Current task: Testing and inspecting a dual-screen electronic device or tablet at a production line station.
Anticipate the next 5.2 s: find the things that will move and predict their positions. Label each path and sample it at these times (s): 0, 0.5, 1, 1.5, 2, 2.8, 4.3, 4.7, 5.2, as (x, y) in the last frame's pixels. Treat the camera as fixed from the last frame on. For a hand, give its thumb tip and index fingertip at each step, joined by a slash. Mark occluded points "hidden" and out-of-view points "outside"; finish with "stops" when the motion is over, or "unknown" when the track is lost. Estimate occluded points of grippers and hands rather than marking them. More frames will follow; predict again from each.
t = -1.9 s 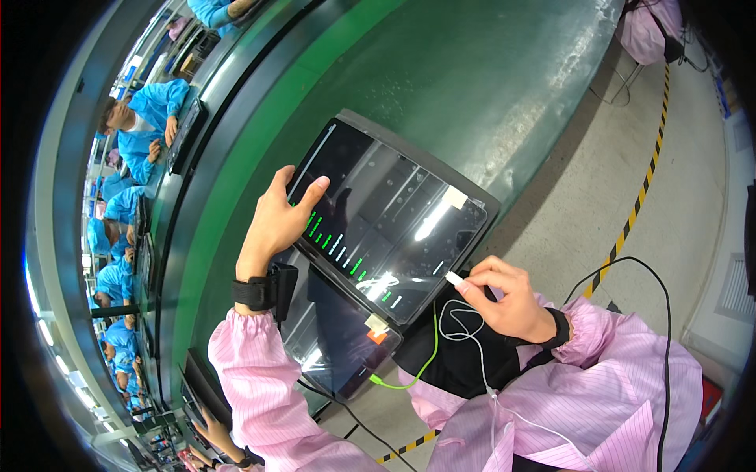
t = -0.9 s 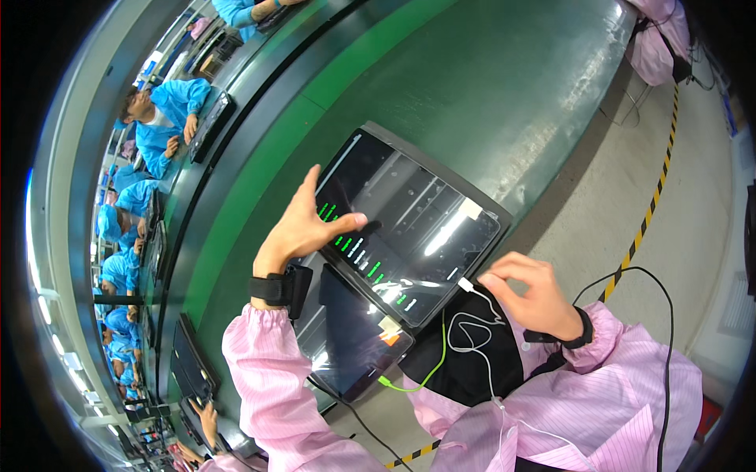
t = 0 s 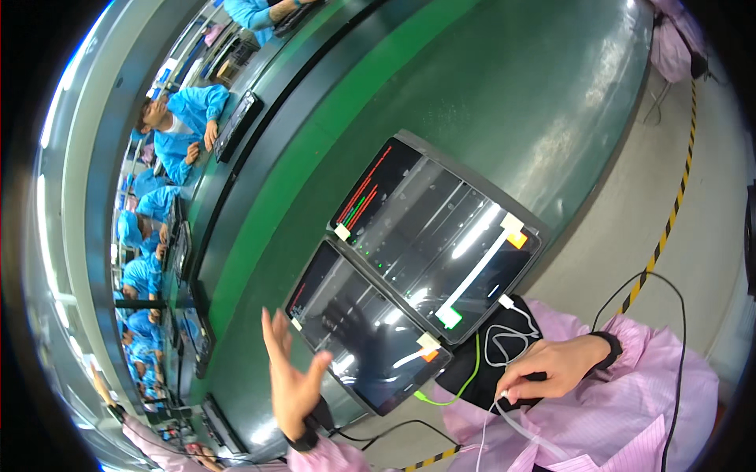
left hand: (332, 354)/(263, 310) (399, 413)/(336, 375) (427, 401)/(344, 379) (415, 397)/(344, 377) (425, 399)/(344, 381) (419, 396)/(339, 383) (381, 405)/(324, 386) (439, 378)/(395, 341) (447, 347)/(399, 301)
right hand: (515, 396)/(499, 392) (497, 372)/(470, 362) (521, 211)/(515, 182) (528, 287)/(511, 196) (529, 289)/(510, 201) (486, 341)/(474, 310) (532, 280)/(542, 282) (506, 305)/(512, 306) (503, 314)/(508, 307)

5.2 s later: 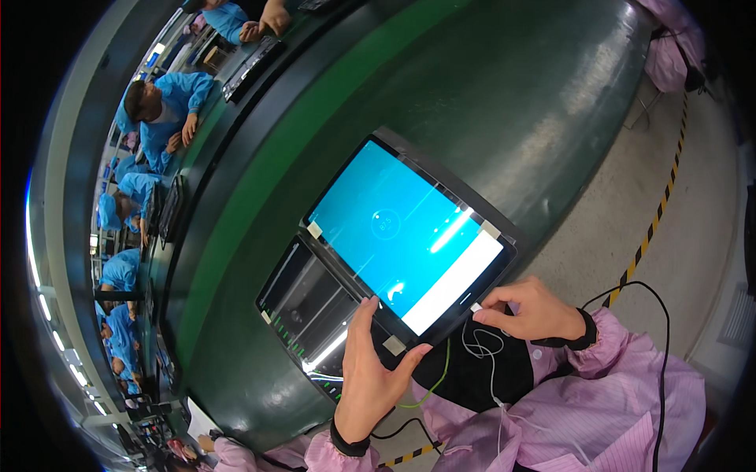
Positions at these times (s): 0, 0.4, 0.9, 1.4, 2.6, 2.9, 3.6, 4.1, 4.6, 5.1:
white earphone cable: (483, 342) (485, 342) (483, 342) (484, 342) (465, 354) (463, 353) (479, 359) (479, 349) stops
short green cable: (439, 380) (439, 380) (439, 380) (439, 380) (397, 388) (395, 385) (488, 303) (480, 299) stops
left hand: (422, 348)/(373, 301) (423, 348)/(373, 299) (439, 365)/(406, 327) (475, 341)/(397, 324) (386, 397)/(314, 391) (373, 387)/(313, 387) (268, 328)/(249, 303) (324, 210)/(289, 197) (365, 219)/(311, 188) (376, 241)/(312, 187)
right hand: (478, 317)/(484, 310) (476, 324)/(484, 316) (476, 321)/(484, 317) (481, 318)/(487, 324) (402, 408)/(415, 401) (407, 400)/(415, 398) (496, 319)/(528, 329) (492, 311)/(521, 322) (486, 306)/(518, 313) (484, 309)/(518, 316)

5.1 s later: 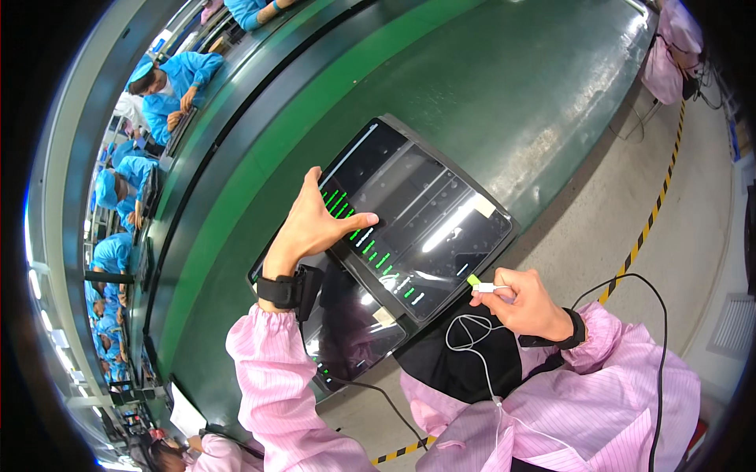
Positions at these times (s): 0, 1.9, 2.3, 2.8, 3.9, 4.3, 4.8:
white earphone cable: (469, 334) (449, 343) (449, 341) (449, 341) (437, 347) (440, 347) (429, 351)
short green cable: (475, 281) (489, 289) stops
left hand: (372, 221)/(313, 168) (277, 276)/(248, 255) (284, 280)/(248, 254) (298, 305)/(250, 256) (361, 398)/(301, 359) (366, 397)/(304, 360) (375, 389)/(302, 359)
right hand: (476, 292)/(510, 299) (381, 382)/(405, 383) (380, 375)/(405, 381) (388, 375)/(398, 373) (440, 403)/(424, 401) (443, 400)/(422, 397) (509, 334)/(482, 302)

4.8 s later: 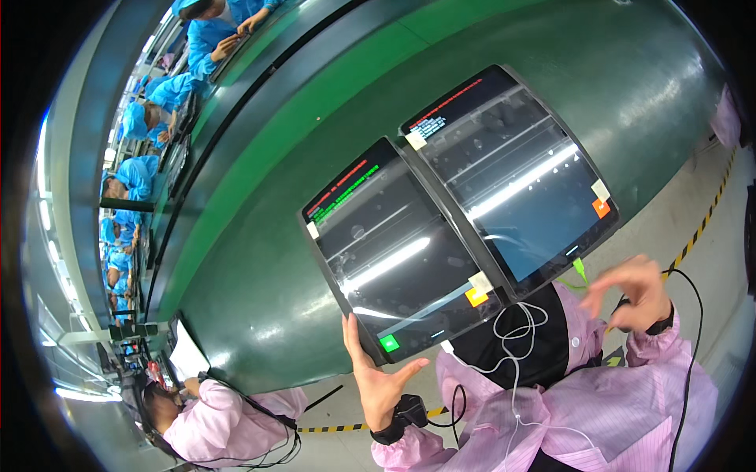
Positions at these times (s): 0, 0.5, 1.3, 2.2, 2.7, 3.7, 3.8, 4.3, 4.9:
left hand: (430, 363)/(351, 316) (430, 357)/(354, 316) (421, 354)/(359, 313) (387, 338)/(353, 307) (353, 303)/(343, 282) (359, 308)/(343, 283) stops
right hand: (607, 325)/(590, 286) (615, 154)/(584, 136) (623, 170)/(596, 153) (623, 168)/(596, 158) stops

